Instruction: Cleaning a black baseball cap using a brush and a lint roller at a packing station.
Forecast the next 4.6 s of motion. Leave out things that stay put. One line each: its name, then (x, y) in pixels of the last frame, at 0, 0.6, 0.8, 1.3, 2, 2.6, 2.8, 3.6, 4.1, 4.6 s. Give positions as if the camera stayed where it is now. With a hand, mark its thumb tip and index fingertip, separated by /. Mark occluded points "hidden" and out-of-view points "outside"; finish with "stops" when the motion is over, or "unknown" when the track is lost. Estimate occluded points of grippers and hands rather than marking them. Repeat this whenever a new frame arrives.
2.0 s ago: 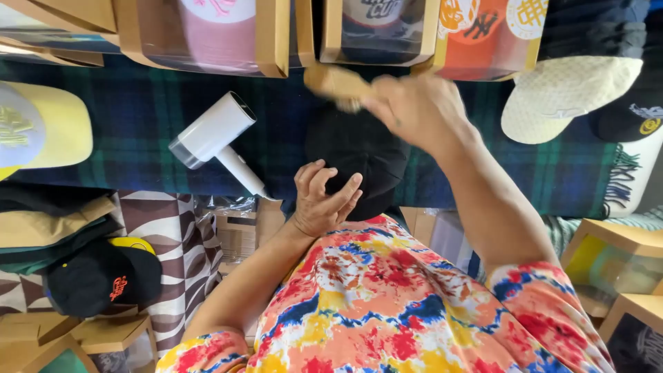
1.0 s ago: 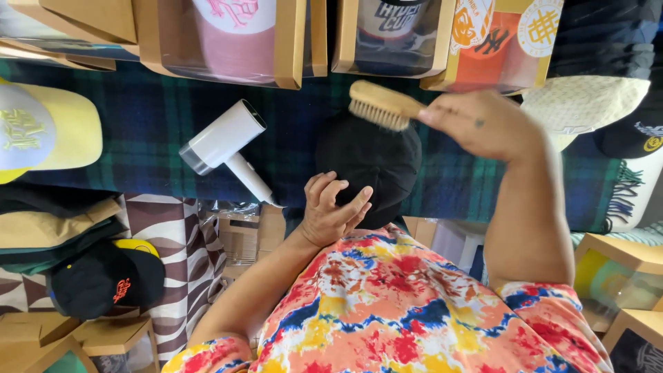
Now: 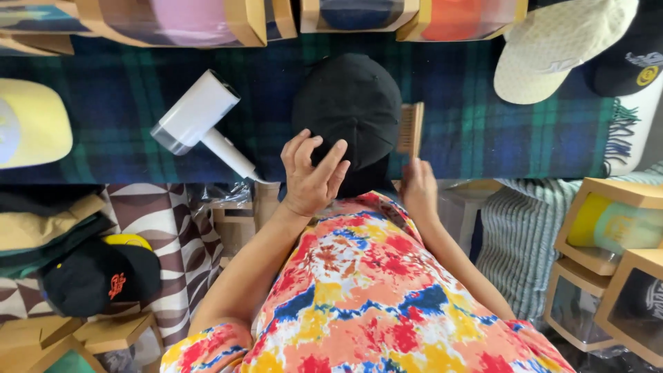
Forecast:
wooden bristle brush: (412, 133) (413, 130) (351, 184) (317, 180) (377, 174) (411, 168) (335, 180) (363, 183) (413, 117) (403, 119)
left hand: (345, 163)/(343, 144) (310, 164)/(312, 166) (307, 163)/(312, 167) (279, 152)/(305, 159) (304, 158)/(307, 161) (309, 165)/(311, 165) (312, 167)/(314, 165) (311, 168)/(313, 165) (310, 169)/(312, 167) (312, 168)/(302, 166)
right hand: (424, 159)/(414, 172) (417, 160)/(415, 165) (378, 210)/(385, 205) (340, 199)/(349, 193) (397, 185)/(406, 179) (434, 184)/(438, 181) (362, 184)/(362, 185) (385, 197)/(397, 193) (420, 144)/(408, 159) (410, 124)/(406, 149)

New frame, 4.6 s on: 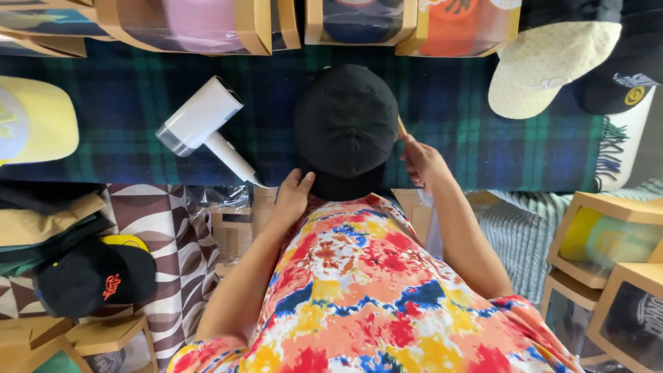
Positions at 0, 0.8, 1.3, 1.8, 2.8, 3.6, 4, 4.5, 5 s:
black baseball cap with orange logo: (346, 130) (351, 111) (352, 115) (353, 127) (347, 119) (341, 141) (342, 130) stops
wooden bristle brush: (402, 130) (358, 123) (361, 56) (378, 71) (331, 61) (340, 97) (294, 118) (299, 139) (288, 115)
left hand: (312, 174)/(303, 172) (342, 123)/(316, 139) (334, 52)/(330, 66) (356, 74)/(331, 83) (301, 59)/(314, 35) (324, 130)/(311, 130) (283, 152)/(286, 153) (293, 170)/(297, 171) (276, 130)/(274, 143)
right hand: (409, 134)/(404, 158) (335, 170)/(336, 165) (327, 159)/(334, 158) (331, 162)/(334, 160) (329, 160)/(336, 160) (344, 134)/(372, 93) (341, 137)/(368, 90) stops

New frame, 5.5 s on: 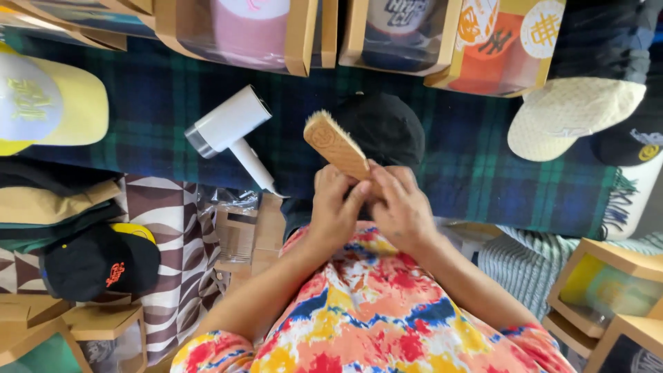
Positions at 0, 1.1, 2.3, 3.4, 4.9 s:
black baseball cap with orange logo: (381, 135) (374, 140) (369, 145) (366, 147) (432, 183)
wooden bristle brush: (338, 147) (428, 89) (390, 205) (477, 127) hidden
left hand: (368, 184)/(362, 187) (402, 179)/(401, 163) (324, 179)/(324, 182) (320, 180)/(324, 186) (363, 175)/(368, 167)
right hand: (376, 197)/(371, 166) (458, 114)/(451, 117) (411, 219)/(417, 211) (466, 169)/(476, 145) (518, 175)/(495, 137)

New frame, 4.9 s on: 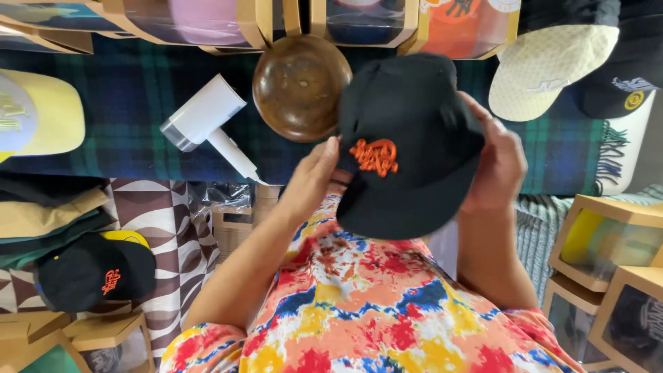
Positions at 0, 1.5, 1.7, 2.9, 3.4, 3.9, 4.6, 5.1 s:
wooden bristle brush: hidden (405, 112) (409, 107) (426, 73) (380, 147) (414, 84) (410, 95) (393, 123)
left hand: (335, 143)/(344, 139) (377, 155)/(365, 138) (376, 157)/(366, 140) (375, 161)/(365, 144) (375, 160)/(366, 142) (380, 163)/(371, 144) stops
right hand: (489, 123)/(463, 90) (427, 143)/(427, 146) (429, 133)/(427, 139) (429, 104)/(423, 114) (398, 168)/(403, 172) (420, 113)/(418, 124) (418, 126)/(415, 136) (407, 148)/(415, 155)

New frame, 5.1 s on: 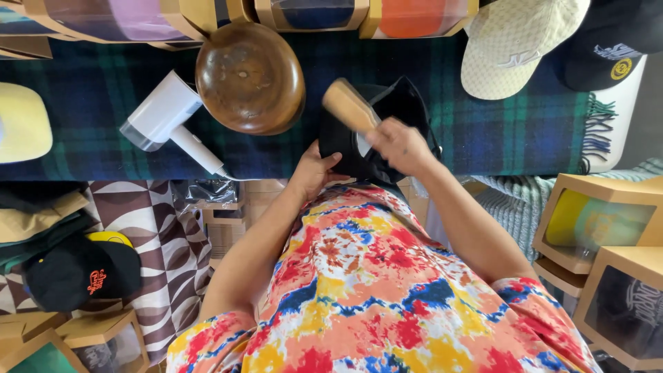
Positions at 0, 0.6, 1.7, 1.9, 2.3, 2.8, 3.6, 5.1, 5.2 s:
black baseball cap with orange logo: (378, 131) (372, 134) (373, 134) (375, 136) (380, 125) (378, 102) (378, 96) (364, 102) (366, 101)
wooden bristle brush: (351, 108) (400, 76) (368, 81) (357, 108) (349, 125) (362, 159) (374, 148) (441, 120) (380, 145)
left hand: (342, 154)/(336, 137) (340, 155)/(335, 138) (343, 154)/(337, 139) (342, 159)/(337, 142) (324, 133)/(329, 131) (329, 137)/(328, 140) (339, 130)/(337, 124) (338, 142)/(336, 135) (340, 142)/(338, 135)
right hand: (367, 134)/(377, 141) (401, 105)/(400, 117) (380, 114)/(382, 119) (375, 136)/(381, 140) (376, 141)/(378, 149) (390, 173)/(392, 176) (391, 168)/(396, 175) (430, 150)/(434, 160) (394, 168)/(408, 173)

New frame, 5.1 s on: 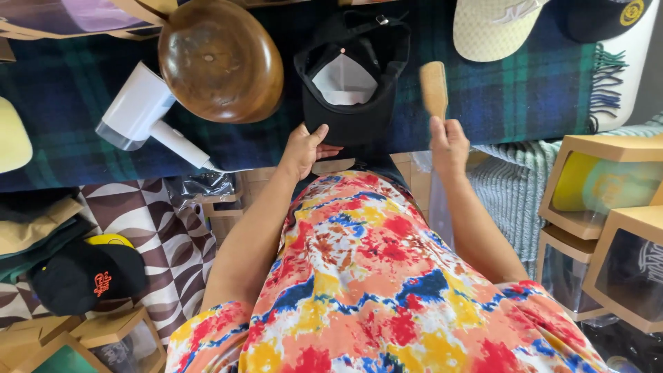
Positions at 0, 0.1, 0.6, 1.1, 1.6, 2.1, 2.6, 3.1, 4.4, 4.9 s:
black baseball cap with orange logo: (350, 79) (352, 77) (350, 80) (347, 71) (375, 92) (372, 84) (365, 81) (357, 92) (356, 83) (349, 111)
wooden bristle brush: (434, 91) (371, 124) (416, 103) (359, 144) (351, 130) (377, 87) (399, 119) (360, 103) (338, 115) (391, 94)
left hand: (326, 124)/(324, 117) (328, 124)/(326, 117) (326, 125)/(326, 120) (327, 121)/(326, 117) (334, 141)/(333, 117) (335, 126)/(332, 119) (327, 127)/(324, 113) (324, 139)/(312, 130) (319, 126)/(316, 116) (314, 107)/(314, 91)
right hand: (424, 125)/(429, 134) (387, 147)/(402, 151) (418, 130)/(429, 141) (377, 164)/(391, 161) (382, 131)/(392, 129) (394, 117)/(407, 122) (417, 147)/(423, 139) (373, 134)/(380, 123) (357, 137)/(357, 132) (399, 112)/(407, 109)

